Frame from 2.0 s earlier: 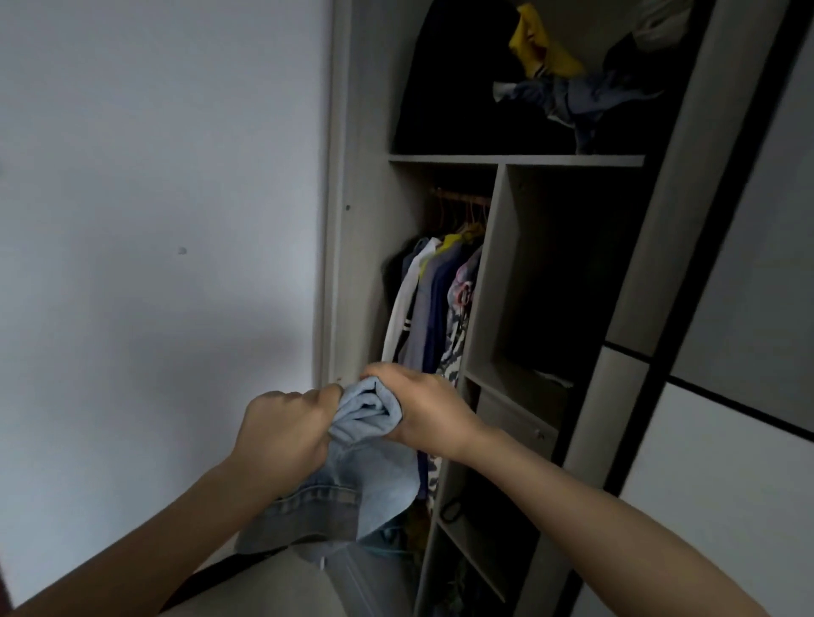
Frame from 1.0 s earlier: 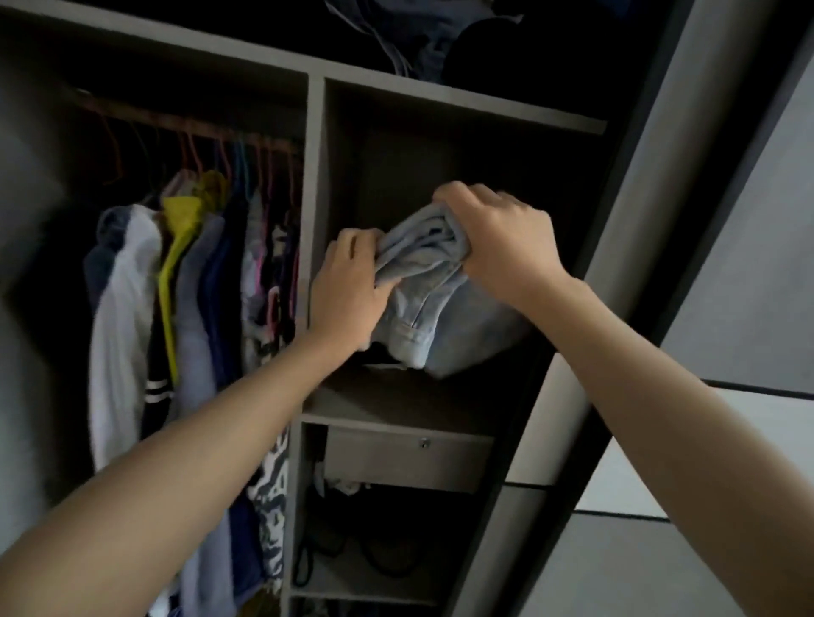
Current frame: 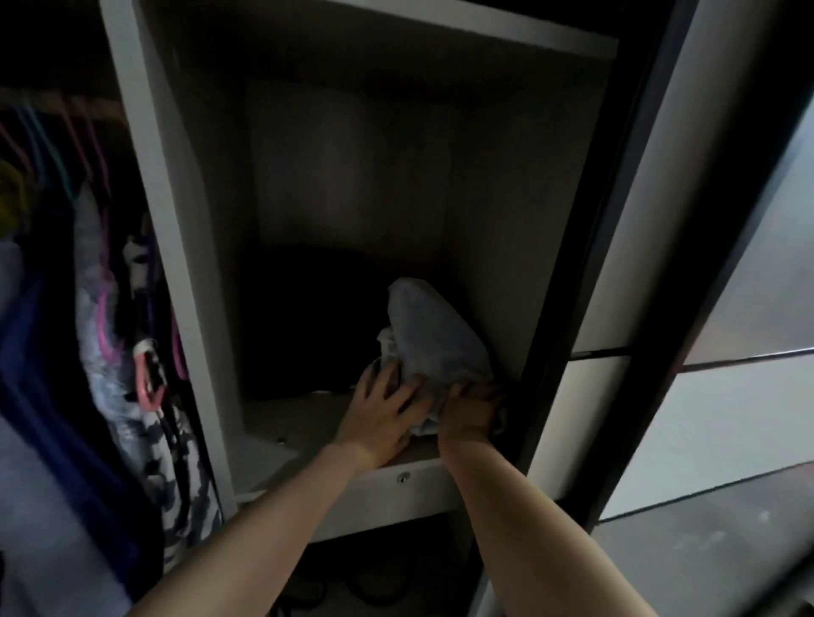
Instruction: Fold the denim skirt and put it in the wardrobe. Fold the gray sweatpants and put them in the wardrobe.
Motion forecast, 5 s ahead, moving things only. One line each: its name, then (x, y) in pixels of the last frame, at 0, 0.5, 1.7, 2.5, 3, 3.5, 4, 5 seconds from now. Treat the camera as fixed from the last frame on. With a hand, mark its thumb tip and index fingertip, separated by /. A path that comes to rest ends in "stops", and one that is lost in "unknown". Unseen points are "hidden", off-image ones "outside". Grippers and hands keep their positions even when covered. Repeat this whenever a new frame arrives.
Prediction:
light blue denim skirt: (432, 346) (432, 319) hidden hidden hidden hidden hidden hidden
left hand: (402, 458)/(417, 404) (432, 369)/(435, 337) outside outside unknown
right hand: (455, 398)/(467, 372) (444, 386)/(462, 360) unknown

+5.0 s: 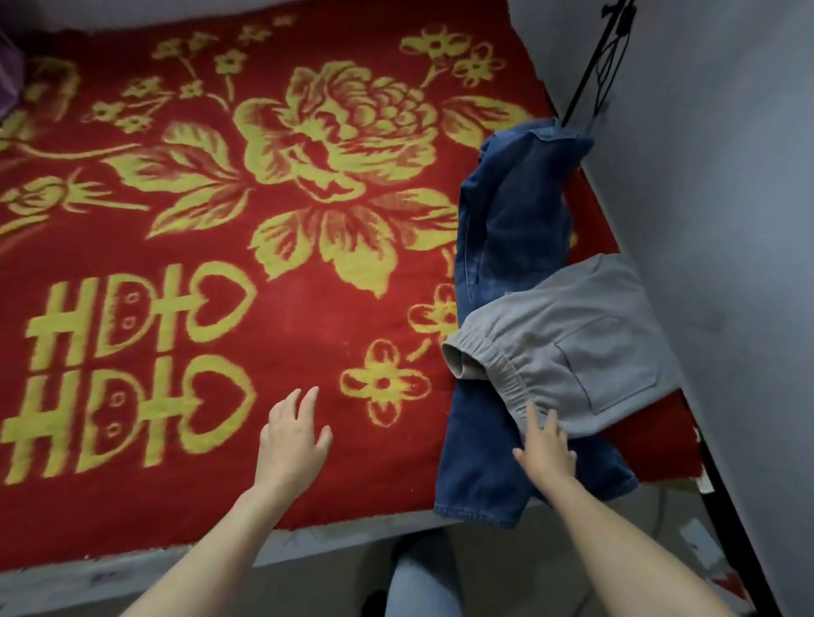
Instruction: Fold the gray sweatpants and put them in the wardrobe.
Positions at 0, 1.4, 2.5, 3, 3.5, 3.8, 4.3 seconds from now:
gray sweatpants: (572, 346) (736, 395) (308, 463) (192, 570) outside outside hidden
left hand: (326, 420)/(310, 381) (506, 482)/(489, 327) outside outside outside unknown
right hand: (515, 443)/(532, 396) outside (423, 459)/(220, 428) (208, 509)/(87, 485) outside unknown

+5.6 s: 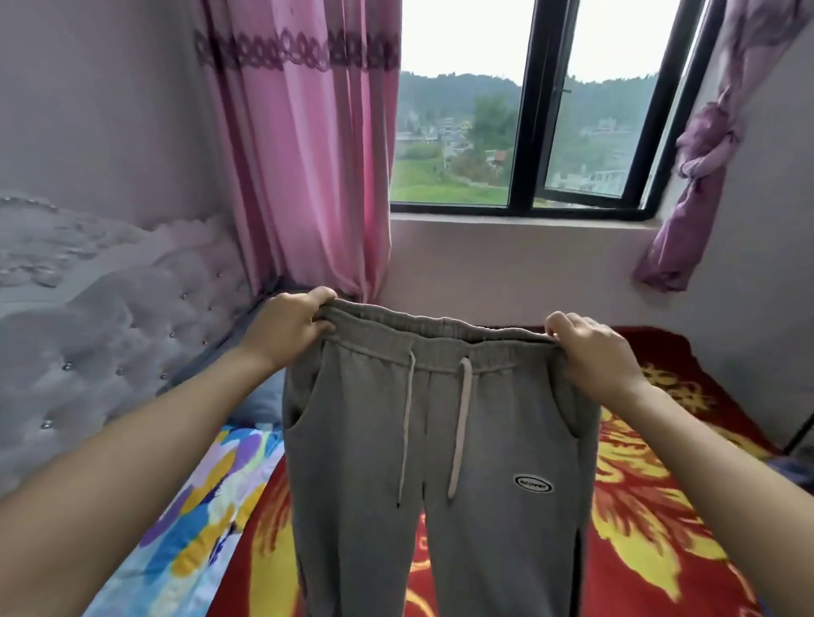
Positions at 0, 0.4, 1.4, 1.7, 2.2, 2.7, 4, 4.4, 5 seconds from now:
gray sweatpants: (439, 471) (445, 521) (442, 578) (441, 606) (434, 607) (425, 616) outside (406, 615) (406, 615)
left hand: (329, 329)/(330, 301) (366, 498)/(331, 463) outside outside outside outside outside outside (354, 616)/(350, 608)
right hand: (569, 347)/(556, 331) (515, 497)/(538, 470) outside outside outside outside outside outside (445, 545)/(443, 540)

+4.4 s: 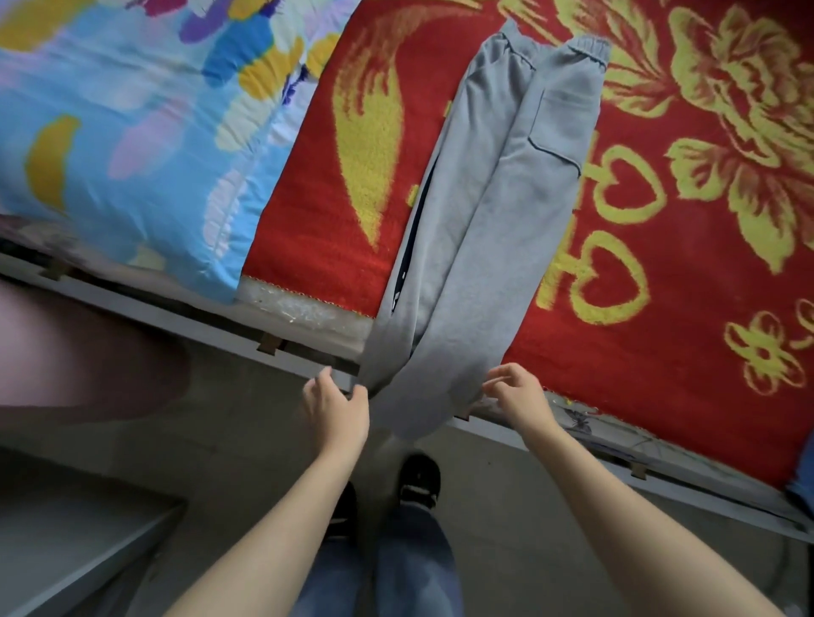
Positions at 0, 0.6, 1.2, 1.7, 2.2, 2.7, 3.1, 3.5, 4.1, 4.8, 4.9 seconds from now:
gray sweatpants: (490, 229) (490, 229) (494, 218) (480, 179) (472, 213) (472, 219) (468, 228) (464, 239) (464, 236) (449, 286) (449, 292)
left hand: (353, 382)/(326, 364) (470, 196)/(460, 191) (514, 170)/(503, 178) (451, 114)/(449, 120) (414, 270)/(392, 252) (419, 342)/(409, 341) (358, 346)/(365, 353) (383, 369)/(351, 340) (378, 363)/(381, 356) (373, 467)/(374, 446) (370, 469)/(378, 453)
right hand: (494, 387)/(486, 377) (589, 158)/(580, 156) (551, 94)/(520, 72) (518, 43)/(502, 6) (511, 273)/(542, 263) (469, 357)/(506, 347) (475, 395)/(487, 404) (461, 429)/(477, 416) (449, 390)/(446, 390) (414, 453)/(433, 427) (417, 465)/(438, 437)

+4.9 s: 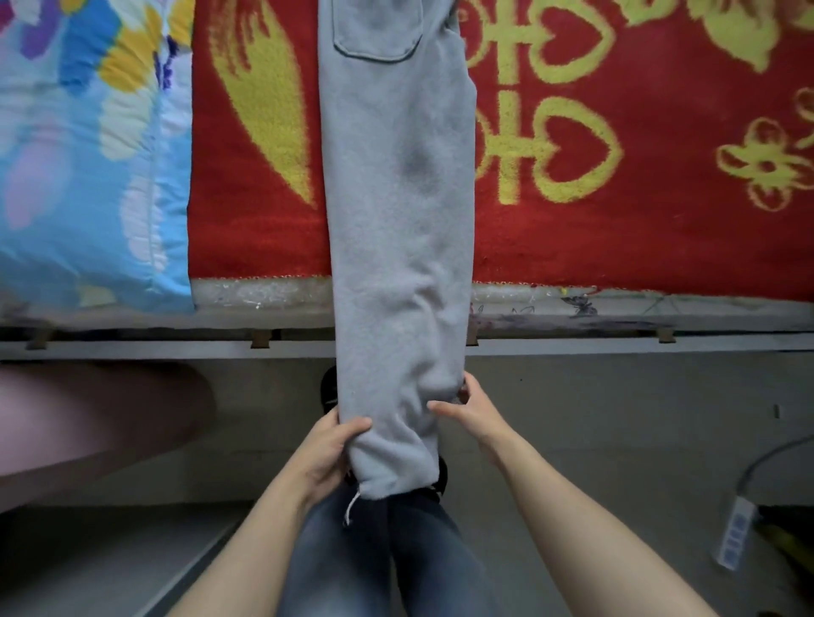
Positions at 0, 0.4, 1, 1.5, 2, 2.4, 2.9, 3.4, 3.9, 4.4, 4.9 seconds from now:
gray sweatpants: (398, 223) (416, 262) (420, 301) (409, 151) outside (390, 63) (399, 101) outside (389, 28) (394, 75) (392, 73)
left hand: (375, 424)/(381, 406) (392, 483)/(415, 491) (354, 552)/(365, 544) (318, 299)/(336, 279) outside (340, 160)/(321, 168) (346, 212)/(331, 212) outside (397, 122)/(379, 30) (362, 157)/(377, 116) (373, 132)/(394, 105)
right hand: (425, 404)/(442, 372) (442, 439)/(425, 425) (518, 550)/(516, 539) (563, 260)/(558, 227) outside (454, 144)/(474, 141) (479, 191)/(480, 191) outside (438, 104)/(440, 40) (447, 125)/(411, 88) (451, 85)/(433, 84)

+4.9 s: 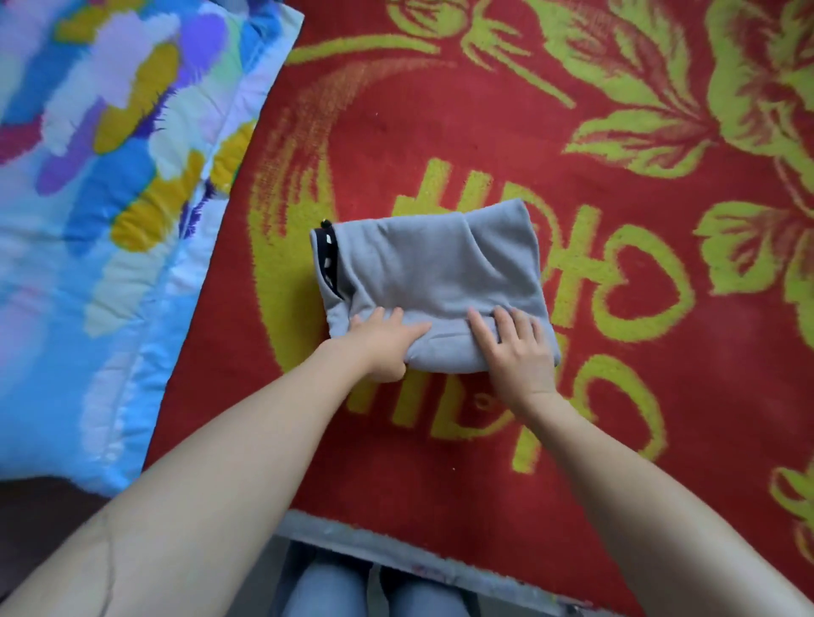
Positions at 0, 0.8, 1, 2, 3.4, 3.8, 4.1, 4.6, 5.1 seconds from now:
gray sweatpants: (432, 290) outside hidden hidden hidden hidden hidden hidden hidden
left hand: (392, 355)/(425, 318) outside unknown

